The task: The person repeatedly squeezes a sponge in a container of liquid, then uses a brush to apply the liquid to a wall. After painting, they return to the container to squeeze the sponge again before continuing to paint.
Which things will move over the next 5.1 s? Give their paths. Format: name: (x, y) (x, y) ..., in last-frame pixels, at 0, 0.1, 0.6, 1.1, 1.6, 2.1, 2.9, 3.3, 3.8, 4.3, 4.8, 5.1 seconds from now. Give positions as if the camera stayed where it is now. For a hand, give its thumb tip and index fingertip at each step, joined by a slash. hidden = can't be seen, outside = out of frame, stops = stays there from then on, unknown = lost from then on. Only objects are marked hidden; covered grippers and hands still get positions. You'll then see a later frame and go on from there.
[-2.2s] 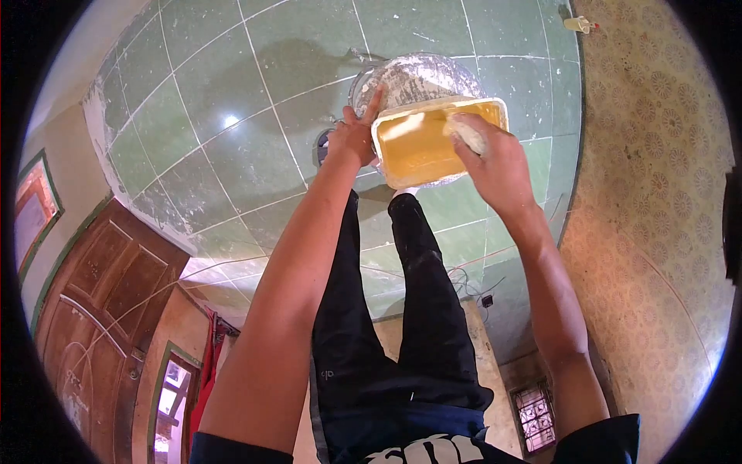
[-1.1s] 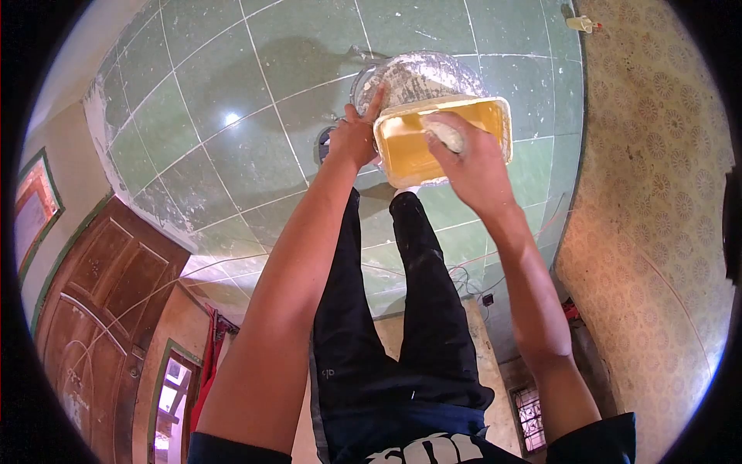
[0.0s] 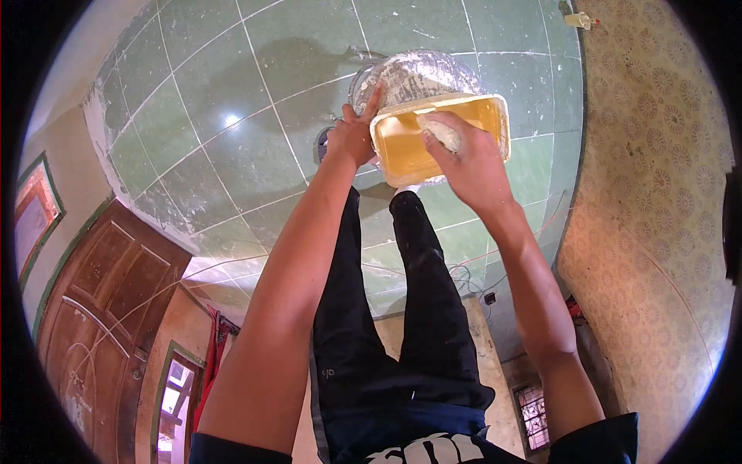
white-handled putty knife: (437, 130) (452, 131) (469, 150) (424, 132) (478, 145) (413, 156) (456, 152) (425, 131) (484, 144) (420, 154) (454, 145) (484, 131)
right hand: (428, 137)/(433, 119) (440, 134)/(444, 116) (461, 155)/(470, 138) (414, 136)/(418, 123) (471, 152)/(477, 132) (402, 160)/(411, 145) (448, 157)/(457, 139) (417, 138)/(420, 120) (477, 150)/(483, 130) (408, 157)/(417, 141) (445, 151)/(449, 139) (474, 134)/(478, 123)

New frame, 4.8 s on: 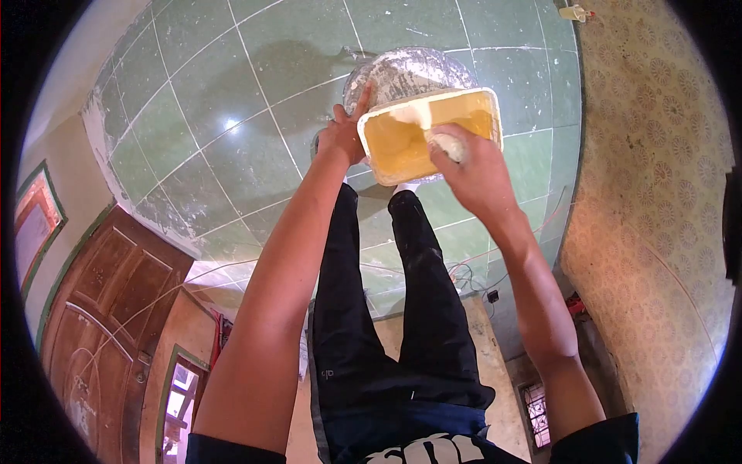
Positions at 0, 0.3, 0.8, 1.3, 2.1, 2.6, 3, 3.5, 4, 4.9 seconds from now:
white-handled putty knife: (443, 140) (473, 125) (508, 150) (517, 186) (512, 191) (508, 197) (516, 199) (517, 210) (509, 219) (511, 222)
left hand: (370, 149)/(367, 84) (371, 151)/(366, 83) (372, 155)/(363, 84) (320, 260)/(282, 245) (265, 342)/(251, 316) (256, 360)/(240, 326) (249, 368)/(234, 334) (230, 391)/(214, 349) (227, 400)/(212, 363) (196, 410)/(188, 371)
right hand: (433, 147)/(439, 135) (463, 129)/(468, 117) (511, 163)/(515, 142) (523, 218)/(524, 203) (504, 216)/(517, 202) (505, 221)/(513, 214) (513, 224)/(517, 215) (516, 237)/(522, 224) (505, 239)/(516, 220) (502, 242)/(513, 223)

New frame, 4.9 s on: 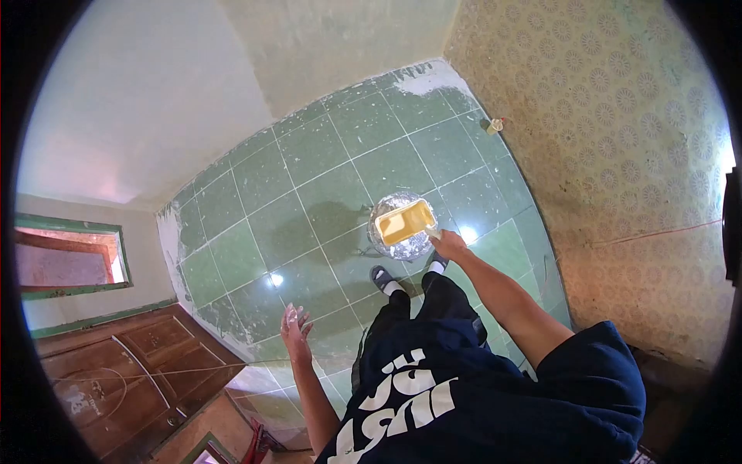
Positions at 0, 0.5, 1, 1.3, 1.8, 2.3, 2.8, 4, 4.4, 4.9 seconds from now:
left hand: (292, 312)/(291, 304) (291, 317)/(291, 310) (287, 316)/(286, 308) (285, 316)/(284, 307) (281, 312)/(281, 304) (281, 312)/(281, 304) (278, 310)/(277, 302) (289, 307)/(287, 299) (305, 319)/(302, 311) (328, 346)/(320, 336)

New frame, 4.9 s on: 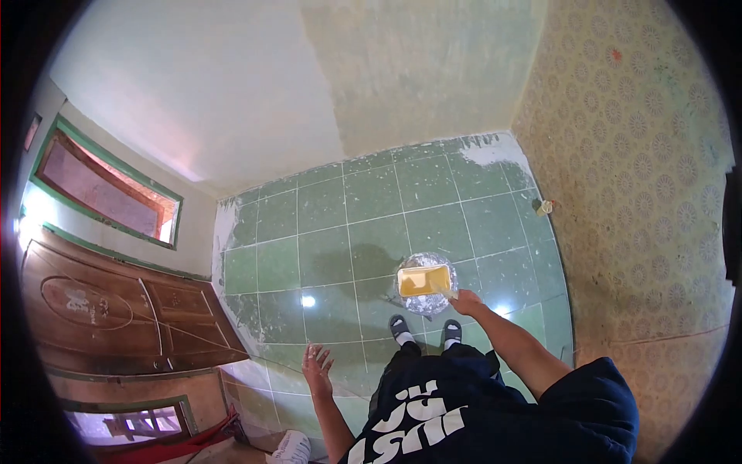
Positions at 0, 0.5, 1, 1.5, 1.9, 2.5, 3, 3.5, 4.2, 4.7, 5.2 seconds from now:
white-handled putty knife: (450, 293) (450, 281) (453, 279) (459, 296) (484, 282) (588, 256) (597, 223) (559, 200) (550, 205) stops
left hand: (311, 349)/(311, 342) (326, 364)/(324, 354) (343, 359)/(342, 347) (318, 358)/(318, 348) (339, 324)/(341, 314) (529, 240)/(516, 231) (546, 192)/(536, 191) (553, 190)/(548, 190) (548, 209)/(542, 198) stops
right hand: (448, 300)/(457, 298) (453, 289)/(463, 288) (467, 293)/(465, 301) (461, 303)/(468, 295) (487, 292)/(492, 285) (596, 266)/(595, 274) (603, 222)/(604, 230) (560, 196)/(564, 200) (549, 200)/(553, 204) stops

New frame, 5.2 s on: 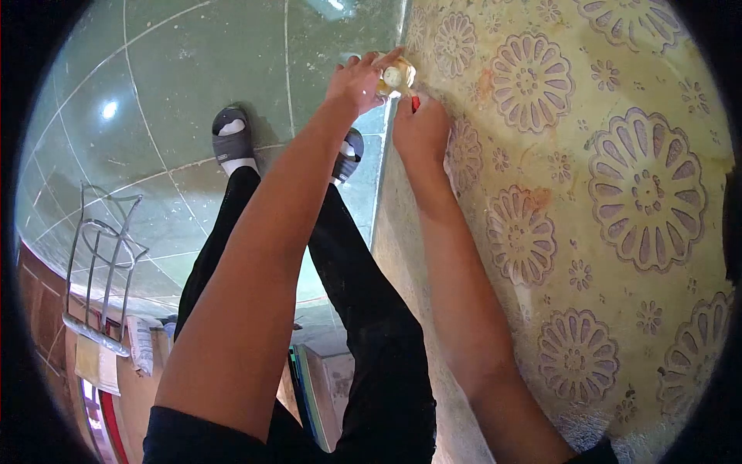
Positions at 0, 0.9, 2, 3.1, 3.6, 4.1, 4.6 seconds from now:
paintbrush with red-tipped handle: (412, 99) (455, 146) hidden hidden hidden hidden hidden
left hand: (381, 100)/(403, 49) (393, 111)/(370, 46) outside/(115, 440) outside outside outside outside
right hand: (402, 96)/(409, 106) (460, 179)/(463, 174) unknown

